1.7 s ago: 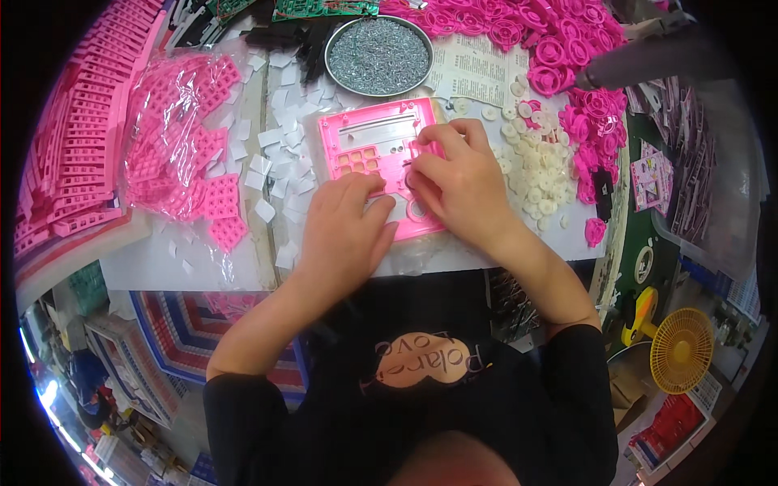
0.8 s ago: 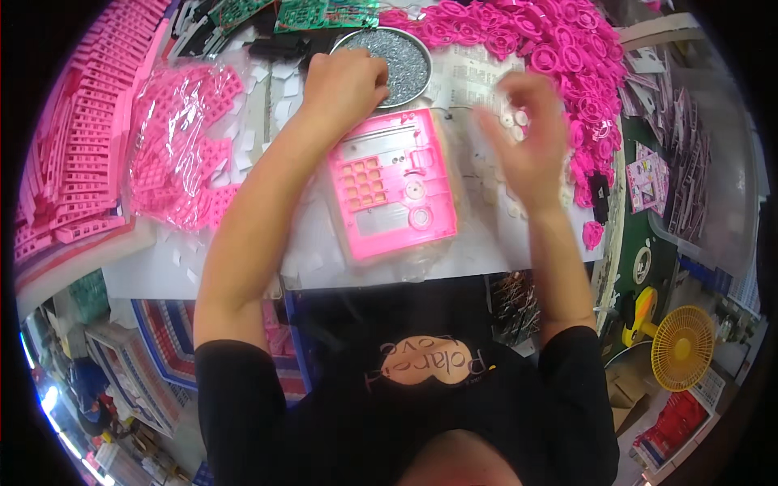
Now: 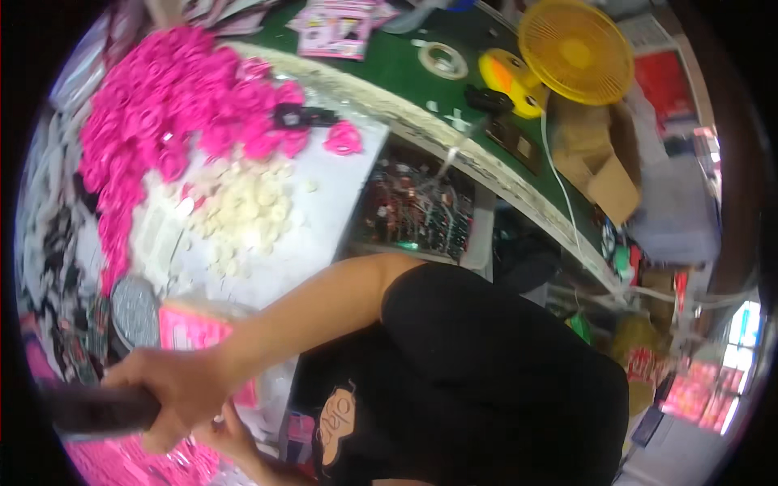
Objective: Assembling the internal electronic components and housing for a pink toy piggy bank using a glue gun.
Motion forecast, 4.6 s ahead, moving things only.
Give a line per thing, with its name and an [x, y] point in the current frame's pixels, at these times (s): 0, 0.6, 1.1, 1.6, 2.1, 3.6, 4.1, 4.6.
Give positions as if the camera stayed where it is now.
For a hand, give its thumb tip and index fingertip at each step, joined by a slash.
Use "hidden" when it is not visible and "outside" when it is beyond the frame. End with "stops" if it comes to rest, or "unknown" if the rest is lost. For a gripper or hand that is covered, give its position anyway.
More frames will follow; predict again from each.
pink plastic housing panel: [201, 340] [201, 340] [196, 354] [191, 347] [197, 380] stops
gray electric screwdriver: [103, 409] [93, 339] [128, 316] [181, 334] [59, 199] [36, 220] stops
pink button keypad: hidden hidden hidden hidden hidden [167, 446] [216, 423] [189, 403]
left hand: [217, 385]/[217, 387] [219, 368]/[212, 368] [233, 357]/[209, 357] [244, 345]/[233, 342] [116, 396]/[114, 397] [175, 438]/[167, 418] [227, 426]/[214, 404] [213, 426]/[194, 412]
right hand: [156, 444]/[132, 417] [145, 402]/[113, 383] [162, 367]/[142, 349] [198, 369]/[185, 362] [81, 247]/[63, 212] [194, 382]/[176, 393] [226, 392]/[218, 388] [201, 366]/[176, 364]

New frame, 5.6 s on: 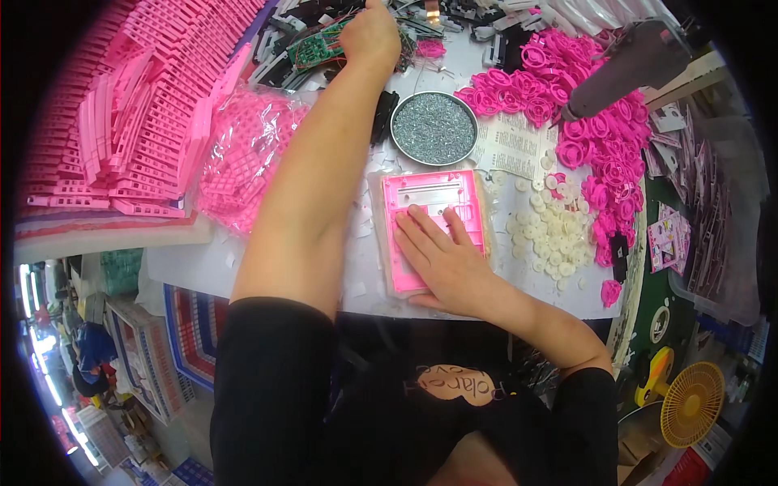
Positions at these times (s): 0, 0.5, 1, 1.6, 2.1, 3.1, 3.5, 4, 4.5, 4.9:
large brown circuit board with wires: [395, 46] [390, 47] [365, 197] [368, 221] [419, 315] [416, 225] [414, 226] [412, 221] [412, 228] [410, 228]
left hand: [381, 20]/[370, 19] [380, 55]/[388, 49] [379, 240]/[385, 188] [372, 232]/[391, 199] [415, 325]/[433, 308] [392, 297]/[389, 280] [412, 290]/[411, 251] [405, 248]/[408, 225] [436, 111]/[429, 109] [435, 99]/[428, 97]
right hand: [416, 298]/[401, 233] [441, 154]/[429, 117] [415, 193]/[409, 186] [420, 191]/[412, 192] [558, 315]/[583, 235] [412, 218]/[402, 196] [425, 211]/[424, 170] [422, 273]/[416, 234] [421, 274]/[416, 235] [425, 268]/[413, 233]

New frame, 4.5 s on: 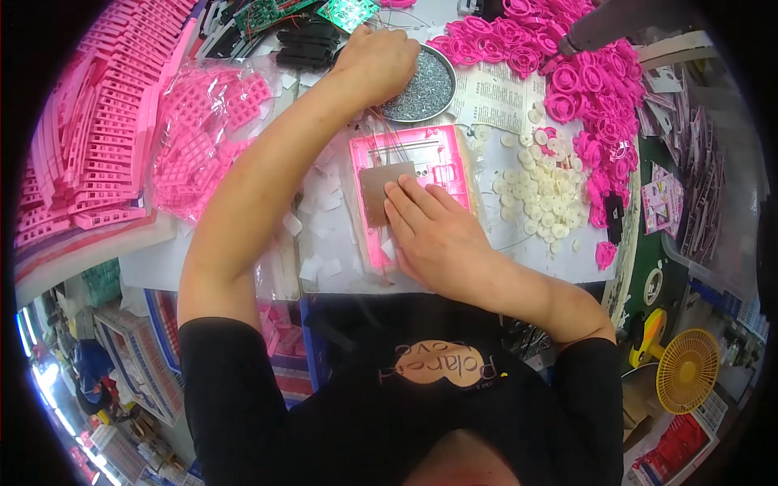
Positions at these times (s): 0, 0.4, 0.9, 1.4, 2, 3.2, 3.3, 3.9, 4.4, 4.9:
gray electric screwdriver: [620, 21] [620, 21] [620, 21] [538, 113] [488, 186] [495, 175] [493, 175] [488, 168] [501, 143] [489, 146]
large brown circuit board with wires: [389, 193] [386, 197] [383, 200] [378, 197] stops
left hand: [410, 63]/[402, 62] [408, 50]/[400, 48] [386, 211]/[382, 203] [394, 220]/[392, 212] [401, 220]/[395, 210] [408, 206]/[401, 199] [407, 207]/[401, 200] [405, 208]/[395, 206] [403, 214]/[402, 206] [403, 215]/[402, 206]
right hand: [403, 244]/[394, 201] [406, 238]/[391, 198] [484, 193]/[481, 147] [466, 146]/[444, 97] [427, 205]/[421, 164] [431, 192]/[426, 149] [430, 193]/[424, 150] [444, 182]/[425, 146] [429, 152]/[429, 123] [412, 160]/[412, 135]

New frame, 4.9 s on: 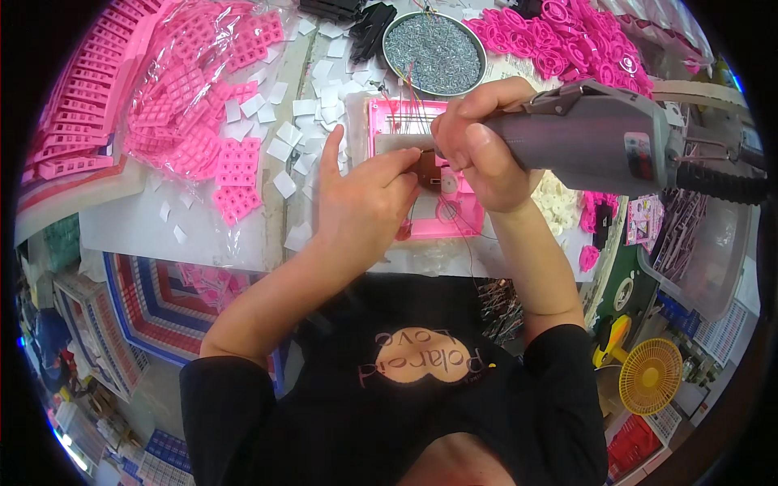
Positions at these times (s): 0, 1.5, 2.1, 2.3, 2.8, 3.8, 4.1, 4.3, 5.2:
gray electric screwdriver: [571, 142] [658, 152] [656, 239] [651, 237] [647, 184] [600, 211] [584, 207] [573, 168] [598, 75]
small brown wired circuit board: hidden hidden hidden hidden hidden [403, 230] [403, 230] [403, 230] [405, 199]
left hand: [411, 190]/[412, 181] [437, 27]/[423, 26] [438, 198]/[441, 191] [444, 191]/[452, 181] [431, 36]/[420, 33] [397, 209]/[396, 201] [390, 204]/[389, 197] [393, 200]/[379, 186] [394, 198]/[398, 192]
right hand: [462, 134]/[465, 107] [602, 134]/[597, 96] [623, 245]/[613, 182] [602, 232]/[604, 178] [597, 175]/[584, 135] [468, 226]/[464, 175] [465, 222]/[461, 174] [435, 171]/[437, 134] [451, 116]/[454, 44]

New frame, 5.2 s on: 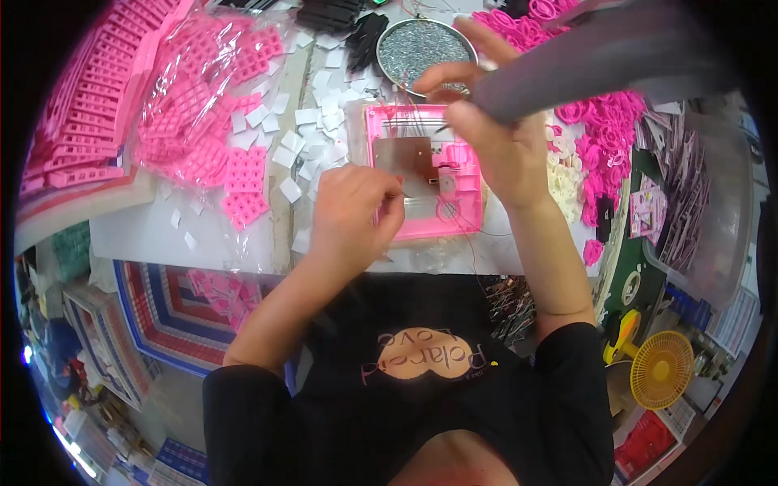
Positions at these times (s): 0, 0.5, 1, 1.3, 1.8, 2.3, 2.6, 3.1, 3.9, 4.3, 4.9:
gray electric screwdriver: [583, 67] hidden hidden hidden [518, 58] [518, 58] [518, 58] [518, 58] hidden hidden hidden
small brown wired circuit board: [405, 200] [405, 185] [408, 184] [409, 184] [404, 187] [402, 189] [408, 187] [403, 193] [396, 207] [401, 201] [394, 205]
left hand: [394, 199]/[398, 193] [392, 189]/[397, 169] [399, 196]/[396, 190] [397, 198]/[398, 189] [400, 202]/[401, 191] [397, 199]/[398, 188] [387, 199]/[389, 188] [393, 201]/[395, 191] [394, 192]/[398, 180] [395, 198]/[399, 187] [368, 245]/[392, 234]
right hand: [441, 116]/[439, 48] [424, 179]/[418, 167] [428, 179]/[425, 166] [428, 177]/[423, 168] [421, 185]/[418, 172] [419, 187]/[410, 179] [425, 186]/[418, 176] [419, 181]/[416, 164] [413, 220]/[414, 209] [411, 222]/[409, 211] [424, 238]/[407, 213]

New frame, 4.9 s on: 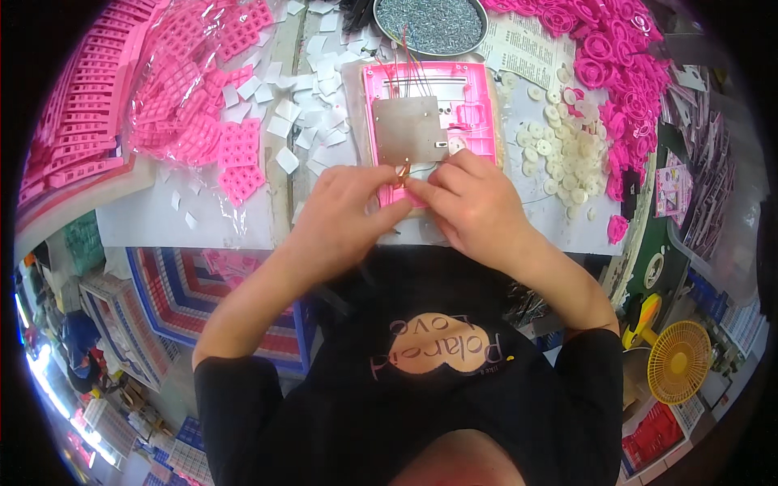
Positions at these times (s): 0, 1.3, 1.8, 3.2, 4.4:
left hand: [373, 216]/[398, 204] [421, 193]/[427, 178] [385, 223]/[403, 175] [422, 217]/[474, 199] [426, 84]/[427, 72]
right hand: [434, 208]/[414, 180] [469, 186]/[469, 168] [485, 203]/[490, 196] [501, 210]/[490, 189] [461, 100]/[448, 71]

